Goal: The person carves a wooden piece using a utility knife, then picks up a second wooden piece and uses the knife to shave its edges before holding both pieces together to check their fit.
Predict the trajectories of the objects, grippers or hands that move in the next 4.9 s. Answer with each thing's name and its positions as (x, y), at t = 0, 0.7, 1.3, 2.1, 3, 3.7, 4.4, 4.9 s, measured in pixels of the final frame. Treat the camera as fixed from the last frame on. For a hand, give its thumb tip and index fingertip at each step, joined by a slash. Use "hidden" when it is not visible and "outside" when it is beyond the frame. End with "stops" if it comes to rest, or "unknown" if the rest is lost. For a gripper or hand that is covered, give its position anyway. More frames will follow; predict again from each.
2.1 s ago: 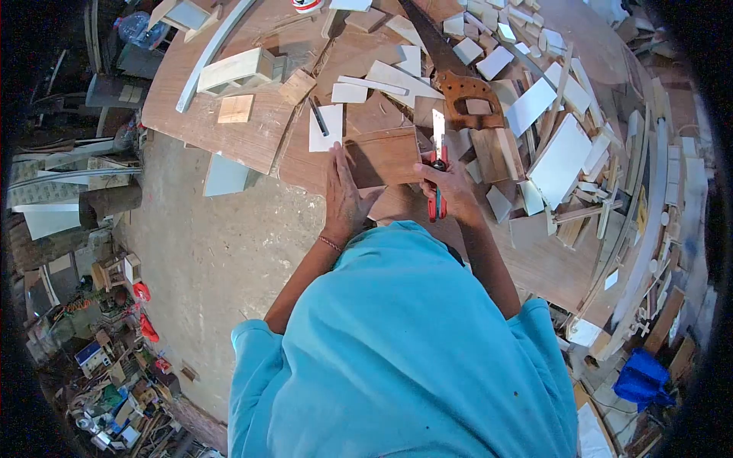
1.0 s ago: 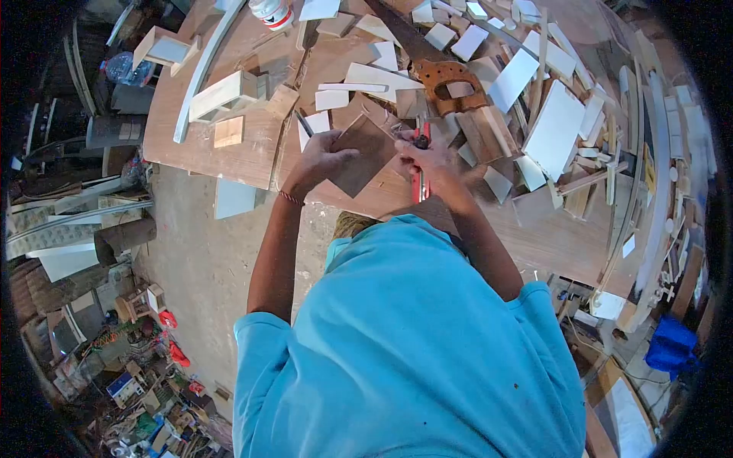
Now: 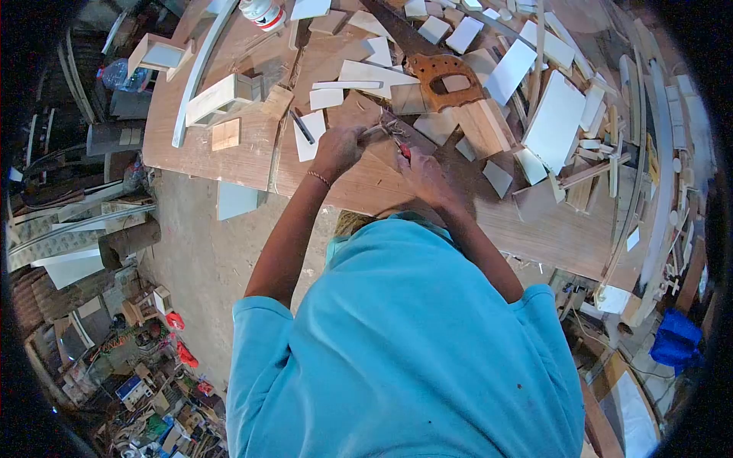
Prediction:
small plywood piece with raised rim: (366, 135) (369, 137) (375, 137) (375, 138) (373, 134) (382, 148) (368, 128) (373, 134)
left hand: (364, 140)/(361, 134) (373, 140)/(376, 137) (371, 143)/(380, 137) (372, 143)/(378, 139) (365, 144)/(366, 143) (372, 155)/(380, 149) (361, 140)/(360, 135) (368, 144)/(366, 141)

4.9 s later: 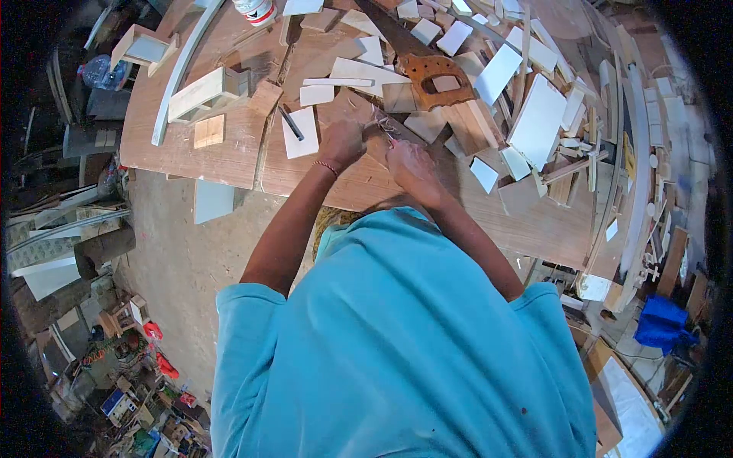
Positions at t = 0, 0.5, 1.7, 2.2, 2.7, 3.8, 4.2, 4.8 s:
red utility knife: (392, 144) (404, 176) (271, 436) (243, 435) (247, 441) (243, 439) stops
small plywood piece with raised rim: (366, 131) (367, 157) (301, 444) (278, 447) (279, 448) (274, 448) (270, 440) (270, 441)
left hand: (362, 140)/(360, 137) (354, 156)/(351, 156) (295, 448)/(299, 442) (272, 451)/(274, 444) (273, 448)/(274, 443) (268, 446)/(270, 443) (264, 439)/(266, 436) (264, 441)/(267, 438)
right hand: (397, 155)/(399, 159) (379, 158)/(389, 167) (267, 442)/(273, 435) (249, 442)/(248, 433) (256, 446)/(253, 439) (251, 442)/(250, 438) stops

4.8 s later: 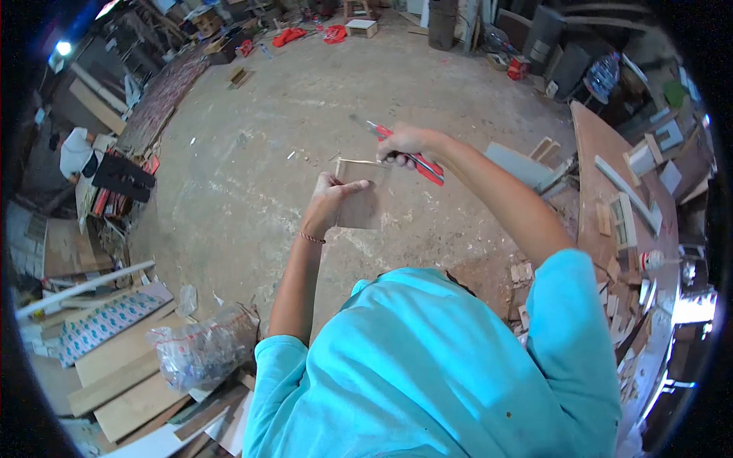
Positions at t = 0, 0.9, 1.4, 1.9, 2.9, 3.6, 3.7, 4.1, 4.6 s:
red utility knife: (400, 149) (377, 128) (393, 134) (391, 135) (389, 153) (394, 142) (394, 142) (385, 141) (382, 133)
small plywood piece with raised rim: (361, 194) (364, 180) (366, 181) (358, 194) (357, 201) (356, 192) (356, 191) (358, 186) (356, 171)
left hand: (366, 184)/(358, 187) (365, 173)/(360, 170) (369, 172)/(367, 171) (363, 180)/(359, 183) (368, 189)/(367, 190) (368, 180)/(362, 184) (368, 179)/(361, 184) (361, 180)/(355, 178) (353, 173)/(354, 165)
right hand: (378, 155)/(389, 156) (382, 141)/(392, 139) (383, 143)/(391, 147) (383, 152)/(382, 149) (387, 168)/(399, 160) (388, 158)/(392, 153) (388, 158)/(396, 153) (382, 155)/(393, 148) (374, 150)/(382, 148)

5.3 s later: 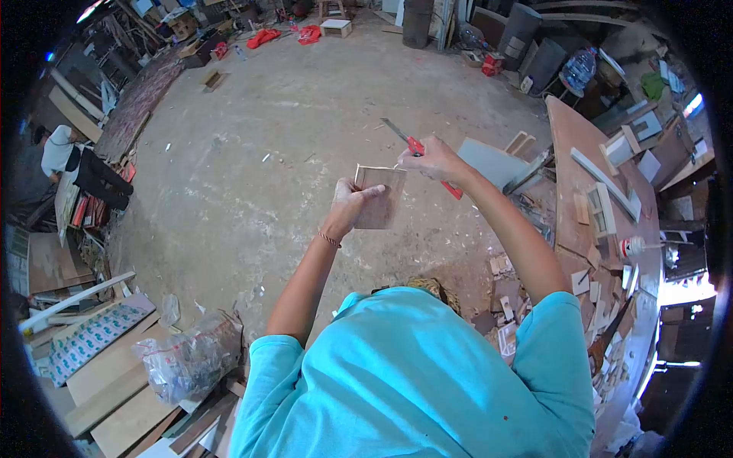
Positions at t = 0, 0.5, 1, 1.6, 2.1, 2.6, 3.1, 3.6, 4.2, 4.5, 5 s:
red utility knife: (420, 152) (443, 162) (505, 195) (544, 242) (467, 250) (442, 213) (510, 243) (582, 290) (603, 282) (598, 287) (597, 322)
small plywood piece with raised rim: (377, 197) (418, 197) (472, 231) (502, 272) (426, 308) (395, 255) (461, 255) (547, 283) (576, 287) (578, 295) (570, 314)
left hand: (381, 188)/(380, 189) (418, 196)/(415, 190) (478, 222)/(464, 222) (517, 274)/(501, 270) (445, 310)/(431, 310) (401, 250)/(394, 240) (466, 256)/(461, 248) (547, 280)/(538, 275) (586, 289)/(581, 283) (587, 293)/(582, 288) (578, 315)/(571, 307)
right hand: (403, 162)/(413, 165) (443, 175)/(451, 173) (501, 204)/(505, 199) (537, 259)/(538, 252) (458, 273)/(457, 265) (433, 232)/(442, 227) (491, 243)/(503, 249) (572, 280)/(574, 287) (595, 282)/(593, 281) (596, 288)/(597, 285) (596, 320)/(595, 322)

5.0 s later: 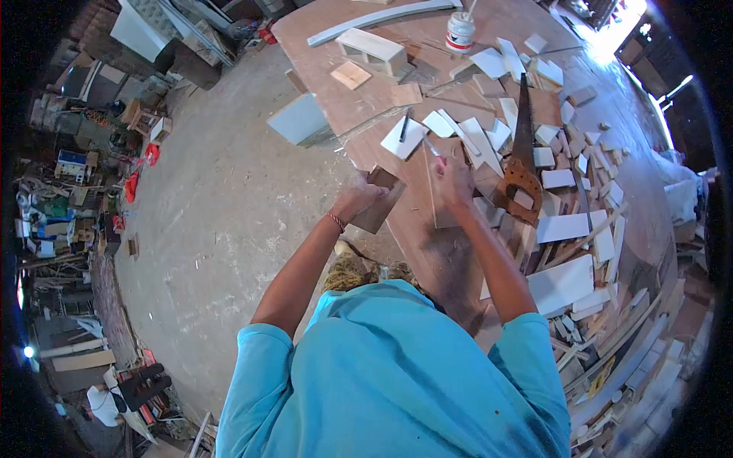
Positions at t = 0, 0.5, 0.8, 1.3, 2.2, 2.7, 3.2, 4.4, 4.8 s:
red utility knife: (442, 164) (465, 179) (463, 178) (461, 196) (449, 193) (439, 200) (434, 203) hidden (162, 225)
small plywood piece with raised rim: (377, 199) (405, 198) (406, 201) (399, 205) (364, 179) (394, 185) (397, 181) (212, 252) (198, 274)
long brown wooden board: (447, 185) (447, 185) (447, 185) (429, 185) (417, 193) (414, 202) stops
black pen: (404, 126) (404, 126) (404, 126) (404, 126) (390, 122) (376, 119) stops
left hand: (386, 191)/(377, 189) (413, 189)/(404, 185) (415, 192)/(406, 190) (404, 200)/(392, 197) (367, 173)/(359, 174) (398, 183)/(400, 173) (402, 184)/(398, 173) (209, 242)/(216, 238) (195, 266)/(200, 264)
right hand: (435, 165)/(443, 165) (462, 180)/(471, 181) (456, 177)/(462, 183) (442, 187)/(448, 191) (430, 191)/(440, 181) (431, 208)/(439, 199) (428, 203)/(434, 200) (156, 201)/(163, 200) (148, 240)/(159, 232)

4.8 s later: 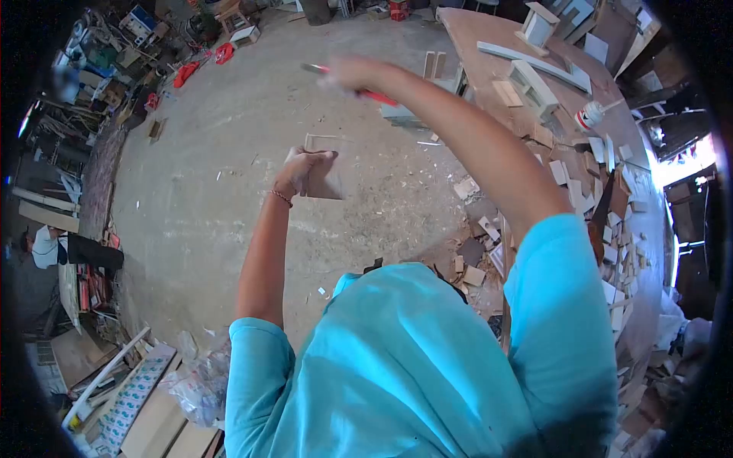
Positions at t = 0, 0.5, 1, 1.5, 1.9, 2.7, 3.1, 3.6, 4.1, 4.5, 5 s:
red utility knife: (353, 85) (476, 168) (541, 215) (544, 224) (543, 225) (544, 223) (544, 221) (548, 228) (543, 222) (546, 222) (541, 228)
small plywood piece with raised rim: (323, 167) (419, 162) (518, 190) (534, 196) (537, 196) (535, 194) (537, 194) (537, 204) (538, 197) (539, 203) (541, 196)
left hand: (331, 157)/(330, 158) (434, 156)/(424, 150) (531, 197)/(527, 189) (533, 196)/(532, 193) (533, 196)/(533, 191) (531, 194)/(529, 189) (532, 194)/(531, 189) (532, 201)/(533, 197) (533, 196)/(534, 193) (535, 201)/(536, 199) (537, 197)/(536, 192)
right hand: (316, 86)/(337, 90) (463, 160)/(471, 167) (536, 210)/(539, 215) (541, 227)/(542, 233) (541, 232)/(542, 233) (541, 227)/(543, 230) (544, 224)/(543, 228) (547, 222)/(548, 226) (544, 223)/(544, 227) stops

